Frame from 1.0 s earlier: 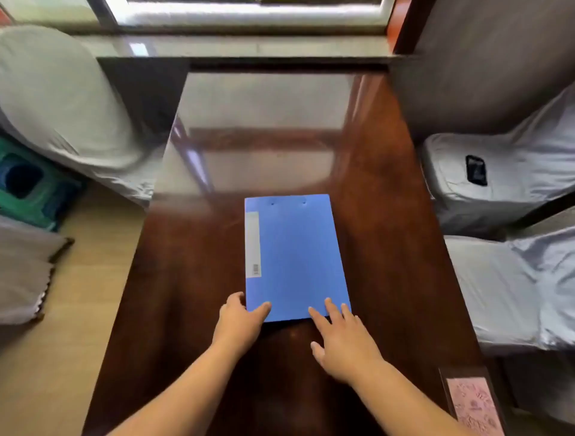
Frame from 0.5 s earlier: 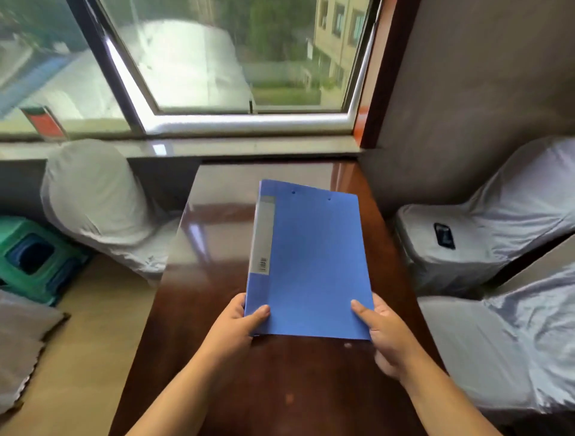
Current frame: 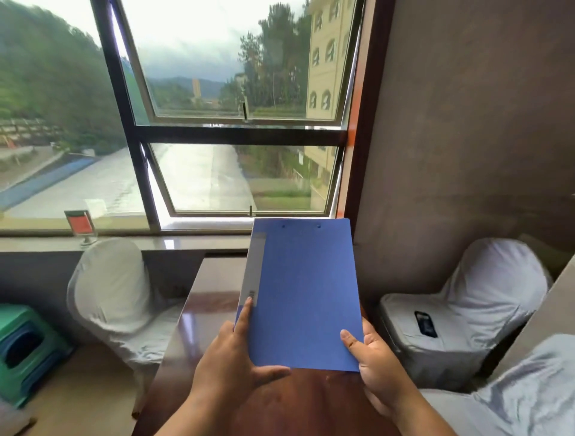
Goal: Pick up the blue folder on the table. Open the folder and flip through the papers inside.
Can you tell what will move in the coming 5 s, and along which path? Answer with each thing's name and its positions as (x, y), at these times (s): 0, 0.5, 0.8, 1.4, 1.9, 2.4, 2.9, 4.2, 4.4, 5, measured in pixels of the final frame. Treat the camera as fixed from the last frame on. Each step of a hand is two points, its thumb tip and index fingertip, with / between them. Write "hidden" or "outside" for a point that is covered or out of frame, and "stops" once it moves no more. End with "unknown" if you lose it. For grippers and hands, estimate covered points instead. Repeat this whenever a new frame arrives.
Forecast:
blue plastic folder: (302, 295) (306, 282) (245, 265) (247, 267) (265, 257) (254, 248) (254, 249) (262, 236) (271, 232) (257, 229)
printed drink menu pages: hidden (314, 284) (317, 276) (305, 267) (307, 258) (294, 249) (295, 247) (301, 233) (293, 231) (280, 229)
left hand: (292, 372)/(244, 293) (244, 320)/(241, 303) (217, 309)/(226, 330) (317, 335)/(288, 290) (205, 272)/(215, 290) (307, 323)/(289, 312) (270, 274)/(265, 289) (213, 255)/(231, 266) (206, 266)/(219, 282) (208, 284)/(204, 289)
right hand: (340, 331)/(335, 312) (353, 320)/(345, 308) (366, 317)/(354, 305) (349, 314)/(334, 303) (375, 302)/(359, 293) (371, 297)/(357, 287) (367, 292)/(349, 283) (380, 280)/(361, 269) (385, 275)/(367, 265) (379, 274)/(362, 261)

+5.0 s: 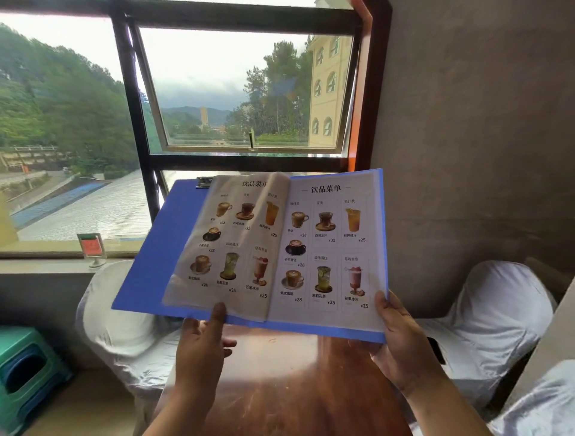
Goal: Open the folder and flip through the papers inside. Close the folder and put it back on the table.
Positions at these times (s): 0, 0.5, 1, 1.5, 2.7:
blue plastic folder: (262, 252) (308, 257) (301, 251) outside outside
left hand: (218, 302)/(213, 307) (261, 299)/(243, 279) (251, 293)/(246, 287) outside outside
right hand: (376, 294)/(360, 282) (359, 302)/(343, 293) (356, 286)/(344, 276) outside outside

